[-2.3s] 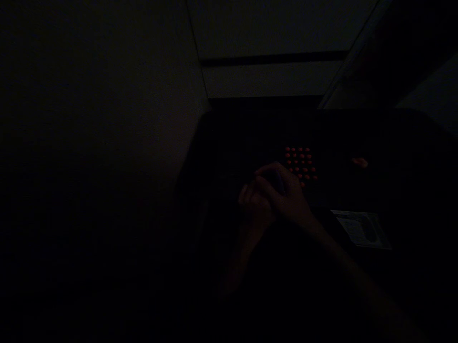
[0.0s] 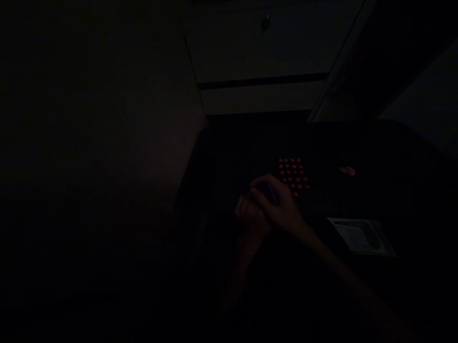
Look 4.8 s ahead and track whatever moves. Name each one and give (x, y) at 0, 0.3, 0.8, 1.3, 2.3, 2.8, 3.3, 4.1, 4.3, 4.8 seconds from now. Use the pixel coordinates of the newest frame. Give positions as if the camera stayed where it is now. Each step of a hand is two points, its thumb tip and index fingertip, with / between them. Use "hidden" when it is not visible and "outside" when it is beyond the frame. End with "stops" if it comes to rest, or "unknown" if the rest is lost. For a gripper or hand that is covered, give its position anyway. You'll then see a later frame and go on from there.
small blue-purple object: (267, 193) (267, 193) (267, 193) (266, 193) (268, 192) (266, 189) (263, 183) stops
left hand: (263, 198)/(266, 200) (264, 199)/(266, 200) (264, 199)/(266, 198) (263, 199)/(267, 202) (261, 197)/(265, 195) (253, 193)/(255, 191) (257, 196)/(252, 191) (262, 182)/(257, 180) (257, 182)/(252, 180) (258, 178)/(255, 181)
right hand: (252, 190)/(251, 187) (252, 190)/(251, 187) (252, 189)/(251, 187) (252, 189)/(251, 187) (258, 182)/(251, 185) (261, 180)/(257, 178) (264, 176)/(259, 175) (269, 174)/(263, 172) (268, 172)/(261, 174) (273, 178)/(262, 174)

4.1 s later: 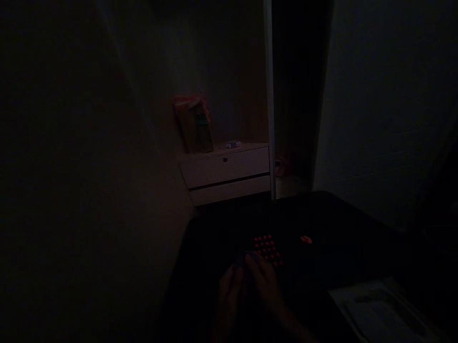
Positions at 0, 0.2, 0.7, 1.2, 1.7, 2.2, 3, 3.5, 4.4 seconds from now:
small blue-purple object: (245, 265) (244, 267) (244, 267) (245, 266) (243, 265) (244, 264) (244, 270) (245, 267) (230, 266)
left hand: (243, 268)/(242, 265) (240, 269)/(238, 266) (240, 265)/(241, 266) (243, 263)/(243, 268) (238, 263)/(235, 261) (240, 267)/(237, 263) (243, 272)/(239, 267) (239, 262)/(237, 264) (238, 264)/(226, 258)
right hand: (248, 258)/(246, 255) (246, 256)/(244, 258) (250, 262)/(243, 259) (273, 274)/(267, 269) (273, 271)/(267, 270) (263, 261)/(261, 263) (249, 265)/(247, 271) (256, 263)/(253, 253) (255, 267)/(247, 263)

